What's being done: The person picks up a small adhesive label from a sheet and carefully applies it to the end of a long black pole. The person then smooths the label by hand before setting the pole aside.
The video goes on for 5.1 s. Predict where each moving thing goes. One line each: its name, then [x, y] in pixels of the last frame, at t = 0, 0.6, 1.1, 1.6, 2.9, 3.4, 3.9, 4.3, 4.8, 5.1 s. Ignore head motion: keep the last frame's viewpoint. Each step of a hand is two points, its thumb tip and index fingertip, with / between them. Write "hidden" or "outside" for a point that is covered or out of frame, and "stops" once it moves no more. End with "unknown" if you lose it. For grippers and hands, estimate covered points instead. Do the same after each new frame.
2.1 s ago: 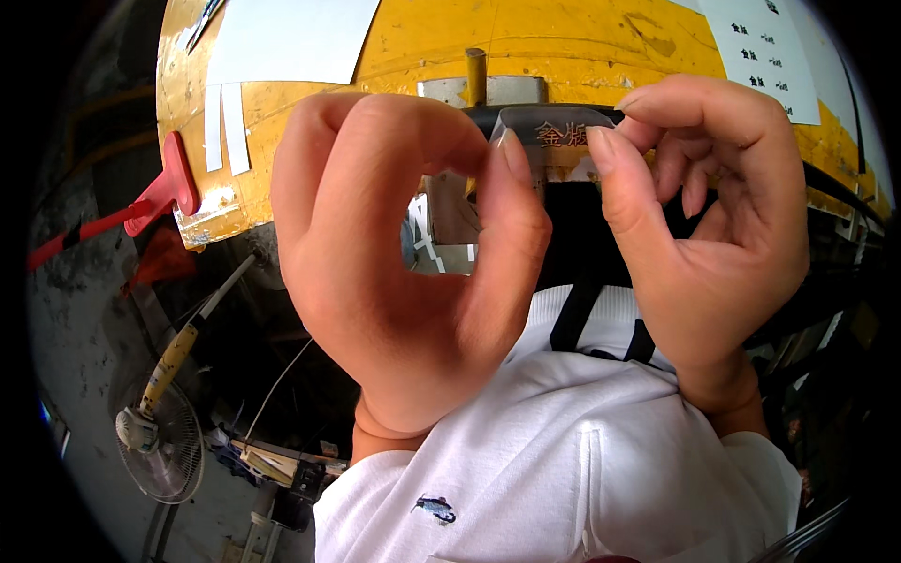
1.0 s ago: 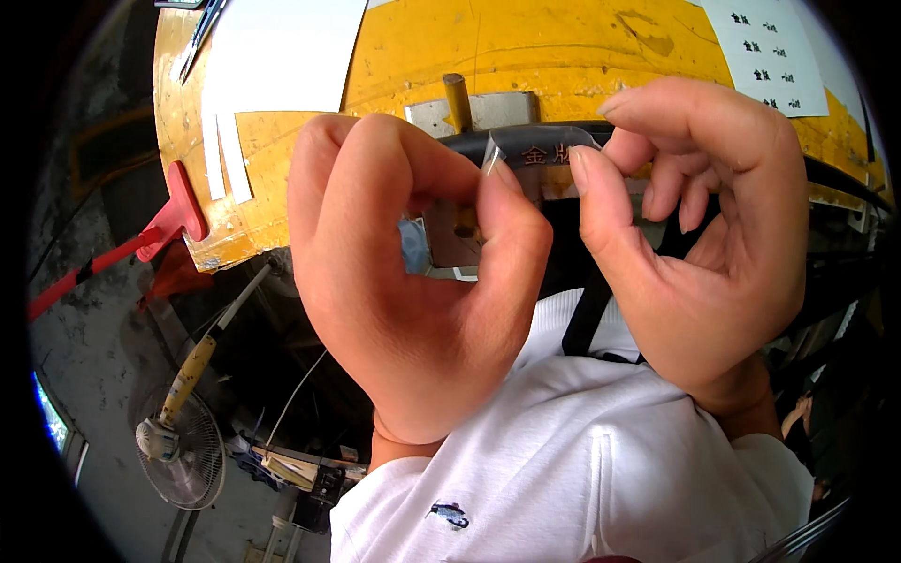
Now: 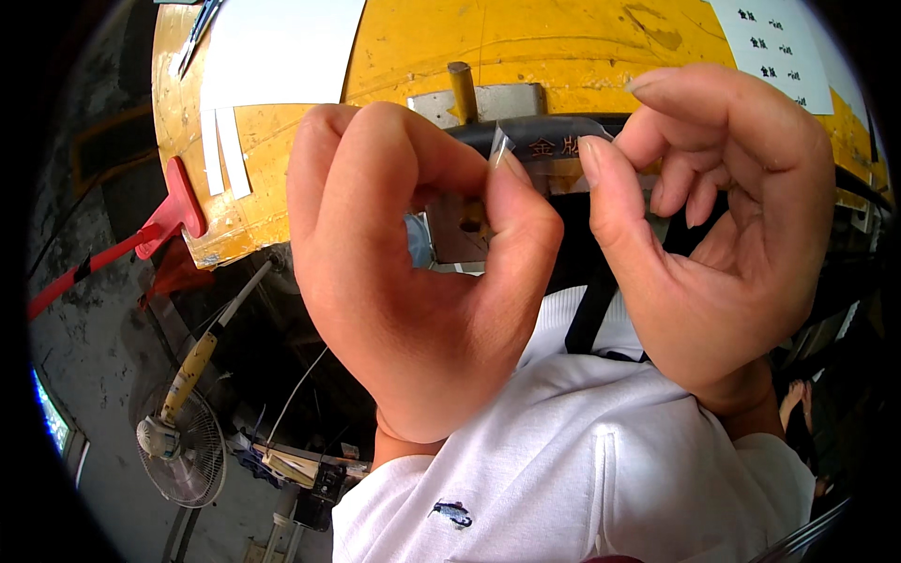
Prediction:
long glossy black pole: [839, 177] [839, 177] [839, 177] [860, 216] hidden hidden hidden [857, 380] [812, 321] [803, 323]
clear label with two gold characters: [549, 146] [563, 145] [555, 137] [539, 137] [833, 405] [837, 404] [837, 376] hidden hidden hidden
left hand: [484, 161]/[456, 199] [490, 157]/[459, 197] [487, 149]/[459, 184] [470, 162]/[430, 147] [801, 410]/[812, 391] [820, 435]/[814, 417] [808, 401]/[806, 384] [771, 394]/[790, 377] [759, 325]/[776, 313] [757, 314]/[769, 303]

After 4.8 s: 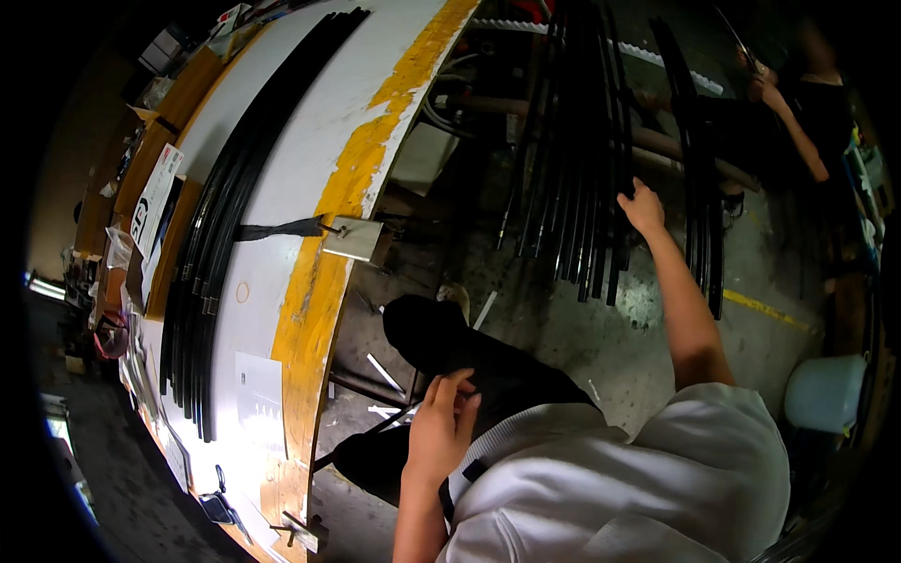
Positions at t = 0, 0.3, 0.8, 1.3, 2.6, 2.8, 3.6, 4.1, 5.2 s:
clear label with gold script: [258, 402] [258, 402] [258, 402] [258, 402] [258, 402] [258, 402] [260, 399] [261, 399] [253, 380]
left hand: [475, 398]/[471, 372] [470, 395]/[468, 374] [455, 405]/[444, 386] [364, 484]/[353, 473] [335, 434]/[293, 416] [335, 435]/[292, 416] [328, 433]/[288, 416] [325, 433]/[284, 415] [283, 419]/[257, 402]
right hand: [618, 194]/[635, 177] [636, 188]/[647, 188] [405, 206]/[394, 199] [239, 236]/[220, 241] [278, 385]/[259, 383] [277, 386]/[262, 384] [263, 377]/[260, 371] [267, 382]/[259, 370] [266, 362]/[268, 357]

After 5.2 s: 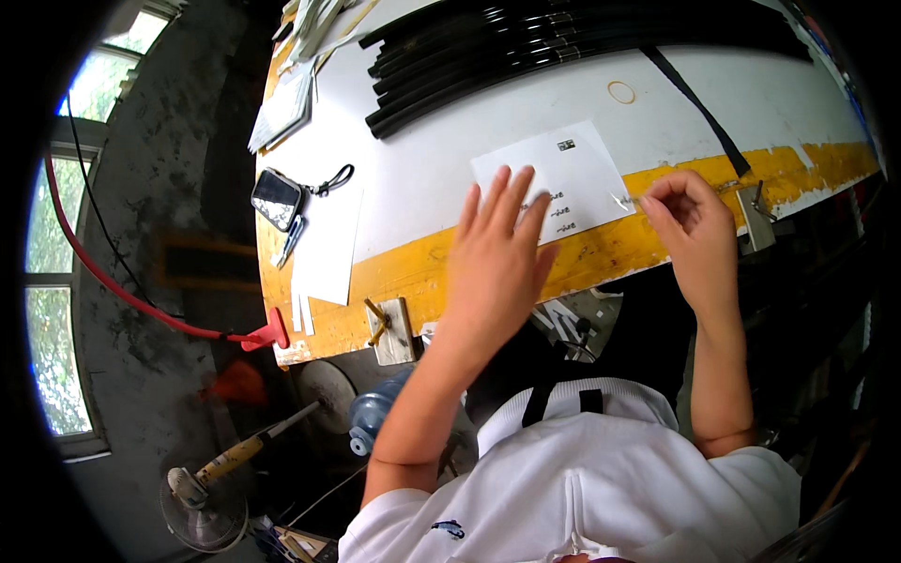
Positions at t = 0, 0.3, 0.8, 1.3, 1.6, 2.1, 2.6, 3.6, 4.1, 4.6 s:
long black pole with gold rings: [591, 53] [586, 51] [619, 72] [752, 223] [742, 232] [743, 268] [744, 275] [749, 286] stops
clear label with gold script: [626, 200] [684, 238] [755, 250] [794, 315] [782, 329] [759, 356] [756, 353] [766, 360] stops
left hand: [553, 240]/[546, 194] [543, 95]/[536, 72] [591, 103]/[572, 81] [759, 307]/[744, 276] [748, 334]/[748, 289] [732, 361]/[742, 307] [731, 361]/[741, 311] [742, 365]/[756, 328] stops
right hand: [642, 200]/[650, 199] [693, 239]/[699, 238] [759, 256]/[765, 251] [793, 313]/[801, 306] [783, 336]/[794, 330] [765, 357]/[783, 350] [766, 361]/[779, 353] [773, 366]/[786, 356] stops

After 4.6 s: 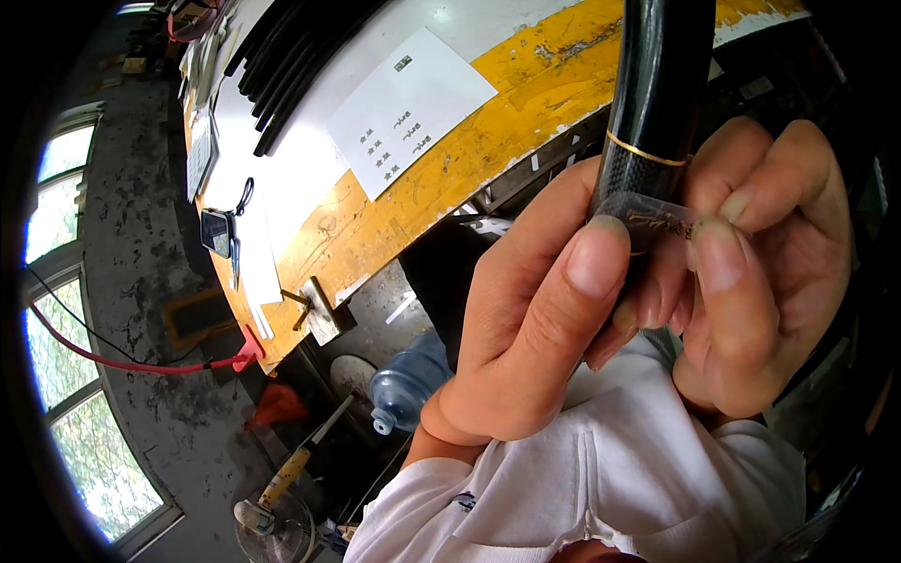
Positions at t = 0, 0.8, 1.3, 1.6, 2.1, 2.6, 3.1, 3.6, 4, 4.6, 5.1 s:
long black pole with gold rings: [656, 113] [653, 114] [640, 112] [631, 112] [631, 116] [630, 123] [622, 114] [608, 108] [584, 90] [622, 112] [627, 112]
clear label with gold script: [653, 221] [651, 218] [639, 208] [633, 207] [636, 211] [636, 216] [634, 214] [622, 202] [726, 253] [623, 211] [627, 210]
left hand: [605, 246]/[680, 178] [597, 235]/[679, 178] [562, 226]/[654, 173] [567, 206]/[648, 166] [552, 192]/[625, 151] [571, 219]/[635, 197] [559, 214]/[626, 191] [536, 201]/[624, 202] [551, 200]/[596, 163] [549, 242]/[626, 192] [571, 243]/[643, 200]
right hand: [717, 232]/[744, 200] [714, 231]/[743, 186] [704, 216]/[726, 197] [688, 205]/[710, 192] [703, 217]/[716, 200] [693, 209]/[703, 207] [696, 225]/[714, 215] [687, 196]/[691, 176] [756, 265]/[754, 212] [684, 208]/[701, 205] [689, 212]/[715, 199]

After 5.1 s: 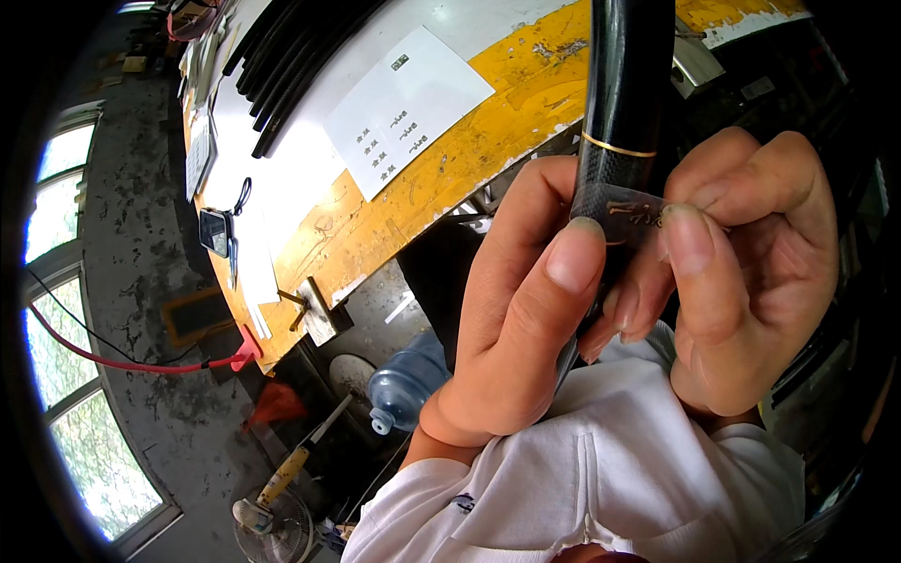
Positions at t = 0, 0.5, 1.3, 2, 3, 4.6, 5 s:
long black pole with gold rings: [625, 111] [632, 111] [628, 114] [631, 123] [615, 124] hidden outside
clear label with gold script: [624, 214] [627, 209] [626, 207] [621, 212] [594, 205] hidden hidden
left hand: [563, 249]/[642, 202] [577, 244]/[648, 204] [576, 226]/[644, 198] [531, 205]/[630, 216] [498, 147]/[620, 263] [626, 218]/[631, 177] [561, 235]/[516, 185]
right hand: [689, 216]/[716, 203] [688, 211]/[709, 199] [685, 202]/[706, 197] [686, 202]/[690, 194] [617, 175]/[577, 177] unknown

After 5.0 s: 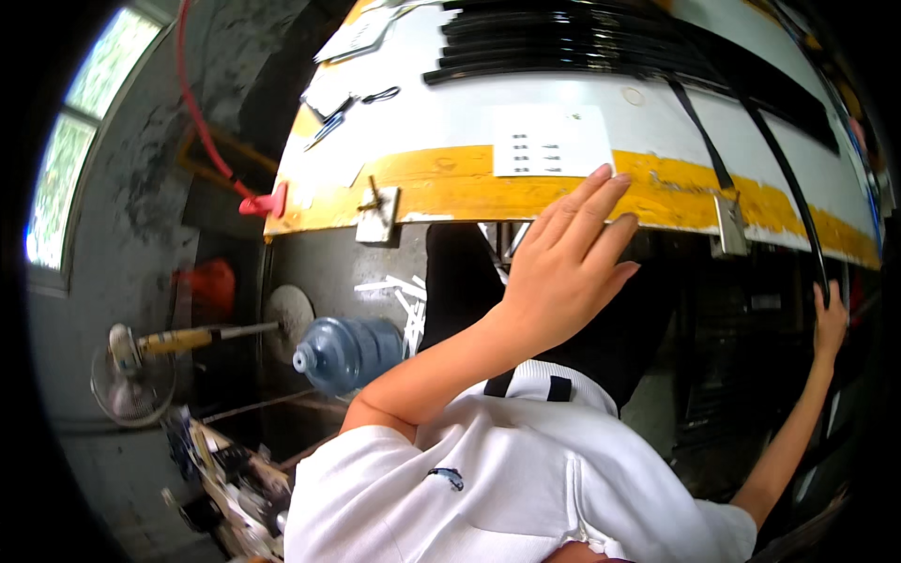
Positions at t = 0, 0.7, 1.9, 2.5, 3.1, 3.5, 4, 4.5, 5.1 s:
long black pole with gold rings: [771, 141] [631, 195] [597, 169] stops
clear label with two gold characters: [521, 137] [521, 137] [521, 137] [521, 137] [519, 130] [485, 152] [473, 233] [430, 247] [410, 203]
left hand: [622, 268]/[630, 222] [510, 199]/[513, 177] [573, 232]/[539, 173] [569, 230]/[541, 176] [572, 223]/[540, 172] [458, 180]/[472, 149] [450, 235]/[447, 241] [410, 247]/[395, 245] [389, 208]/[376, 207]
right hand: [820, 286]/[826, 282] [828, 244]/[829, 225] [552, 154]/[549, 135] [547, 145]/[557, 140] [529, 123]/[531, 125] [504, 142]/[518, 144] [493, 225]/[507, 207] [446, 244]/[452, 227] [424, 202]/[421, 176]

